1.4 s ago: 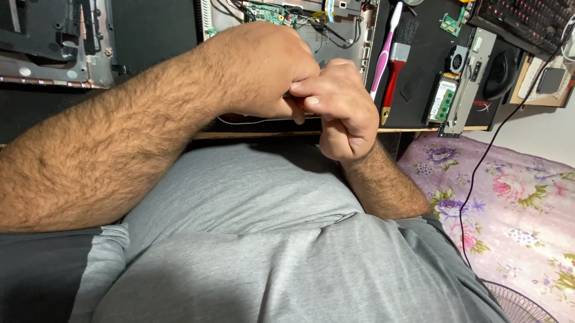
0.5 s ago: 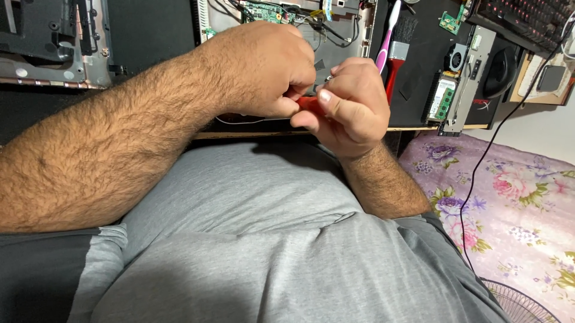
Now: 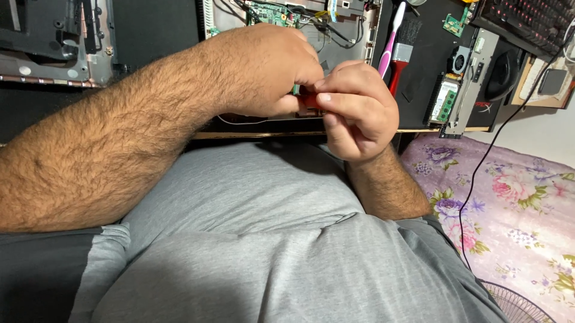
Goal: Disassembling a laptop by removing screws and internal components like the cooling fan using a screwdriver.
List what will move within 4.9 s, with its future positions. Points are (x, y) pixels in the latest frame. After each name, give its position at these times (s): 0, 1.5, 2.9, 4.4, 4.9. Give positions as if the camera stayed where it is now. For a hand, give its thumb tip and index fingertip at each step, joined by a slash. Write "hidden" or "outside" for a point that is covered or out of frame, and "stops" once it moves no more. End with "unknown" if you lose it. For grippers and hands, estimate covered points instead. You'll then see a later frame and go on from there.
orange and red screwdriver: (311, 100) (311, 107) (306, 108) (312, 108) (376, 111)
left hand: (310, 109)/(296, 99) (309, 112)/(299, 111) (298, 69)/(299, 70) (298, 77)/(299, 76) (285, 68)/(281, 69)
right hand: (329, 111)/(320, 98) (312, 117)/(316, 110) (301, 105)/(316, 105) (305, 110)/(329, 106) (376, 118)/(414, 104)

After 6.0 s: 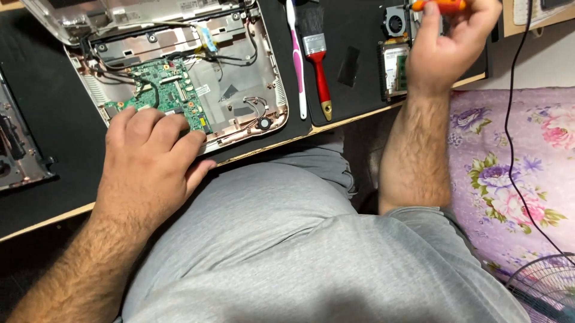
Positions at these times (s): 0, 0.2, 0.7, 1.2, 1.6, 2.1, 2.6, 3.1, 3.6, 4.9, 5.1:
orange and red screwdriver: (435, 5) outside outside outside outside outside outside outside outside (154, 142) (127, 160)
left hand: (212, 168)/(196, 137) (210, 174)/(199, 140) (215, 178)/(202, 150) (168, 38)/(156, 0) (167, 37)/outside (171, 31)/(168, 14) (163, 27)/(163, 12) (167, 33)/(167, 14) (171, 34)/(169, 15) (116, 163)/(113, 158) (136, 176)/(130, 173)
right hand: (436, 2)/outside outside outside outside outside outside outside (216, 2)/outside (222, 6)/outside (170, 148)/(159, 131) (145, 158)/(124, 157)

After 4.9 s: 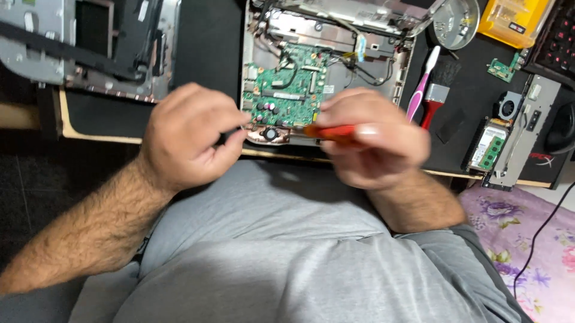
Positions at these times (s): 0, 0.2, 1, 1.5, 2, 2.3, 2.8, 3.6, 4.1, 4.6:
orange and red screwdriver: (331, 132) (277, 131) (258, 129) (258, 131) (257, 130) (257, 128) (251, 132) (241, 144) (240, 139) (238, 140)
left hand: (246, 123)/(247, 118) (238, 138)/(237, 133) (232, 129)/(229, 136) (236, 131)/(231, 133) (237, 132)/(233, 133) (239, 135)/(234, 132) (245, 144)/(233, 130) (264, 142)/(245, 128) (255, 141)/(245, 125) (255, 150)/(250, 119)
right hand: (328, 140)/(361, 130) (283, 133)/(289, 130) (265, 130)/(265, 127) (265, 131)/(263, 128) (264, 130)/(262, 129) (266, 129)/(262, 126) (259, 138)/(255, 133) (233, 157)/(246, 149) (230, 150)/(252, 145) (227, 157)/(255, 141)

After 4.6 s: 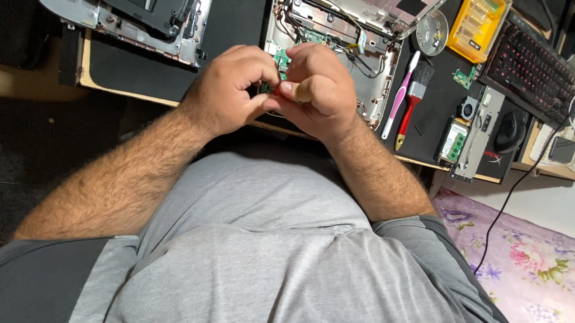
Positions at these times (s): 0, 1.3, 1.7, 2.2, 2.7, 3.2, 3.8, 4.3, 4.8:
orange and red screwdriver: (279, 91) (286, 82) (277, 88) (407, 127) (412, 122) (407, 127) (407, 121) (410, 118) (414, 118)
left hand: (286, 108)/(276, 86) (261, 75)/(270, 72) (264, 75)/(273, 70) (277, 84)/(282, 78) (391, 184)/(404, 162) outside (436, 192)/(435, 180) (286, 62)/(291, 51) (292, 62)/(300, 48)
right hand: (267, 106)/(293, 94) (279, 84)/(293, 79) (278, 87)/(293, 88) (418, 128)/(438, 147) (429, 129)/(430, 139) (428, 134)/(430, 143) (428, 138)/(428, 135) (416, 137)/(418, 134) (414, 135)/(415, 132)

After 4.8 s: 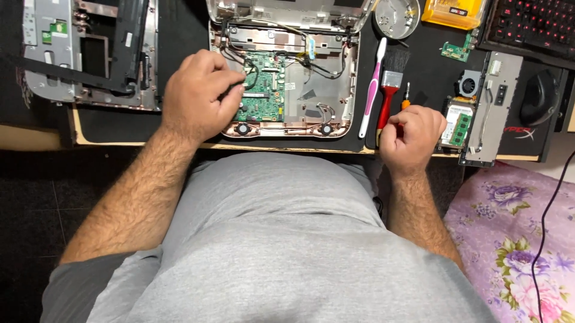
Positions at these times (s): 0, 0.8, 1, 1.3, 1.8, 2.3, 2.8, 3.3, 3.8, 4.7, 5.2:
orange and red screwdriver: (406, 105) (408, 103) (403, 105) (402, 109) (400, 116) hidden hidden hidden hidden hidden hidden
small laptop cooling fan: (468, 84) (468, 84) (468, 84) (468, 84) (465, 85) (382, 118) (346, 99) (330, 71) (318, 65) (319, 69) (297, 61)
left hand: (237, 88)/(243, 73) (244, 98)/(239, 85) (223, 90)/(240, 80) (217, 98)/(236, 81) (221, 89)/(229, 78) (294, 130)/(303, 89) (347, 124)/(363, 76) (323, 88)/(343, 47) (310, 80)/(332, 43) (304, 67)/(333, 44) (307, 29)/(325, 50)
right hand: (395, 129)/(394, 125) (390, 119)/(390, 118) (386, 118)/(389, 117) (407, 121)/(406, 123) (454, 84)/(475, 79) (376, 129)/(392, 119) (384, 112)/(395, 102) (407, 93)/(410, 95) (433, 77)/(434, 79) (400, 47)/(401, 45) (418, 49)/(415, 56)

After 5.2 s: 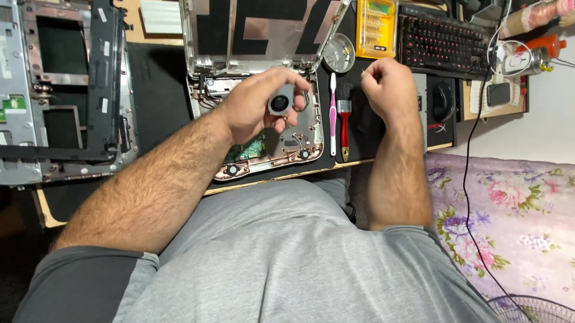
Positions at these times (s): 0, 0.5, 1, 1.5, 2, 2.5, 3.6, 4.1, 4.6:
orange and red screwdriver: hidden hidden hidden hidden hidden hidden (354, 123) (349, 95) (362, 89)
small laptop cooling fan: (280, 101) (285, 102) (288, 108) (287, 110) (285, 110) (286, 117) (298, 86) (294, 62) (308, 66)
left hand: (291, 76)/(306, 91) (305, 108)/(306, 106) (303, 109)/(305, 112) (302, 113)/(302, 115) (298, 114)/(298, 117) (304, 122)/(304, 124) (287, 73)/(304, 57) (292, 82)/(294, 42) (299, 93)/(300, 54)
right hand: (365, 78)/(364, 83) (305, 106)/(310, 103) (303, 118)/(302, 91) (304, 120)/(301, 80) (305, 121)/(298, 85) (299, 125)/(299, 75) (333, 150)/(361, 90) (338, 92)/(334, 74) (364, 78)/(376, 62)

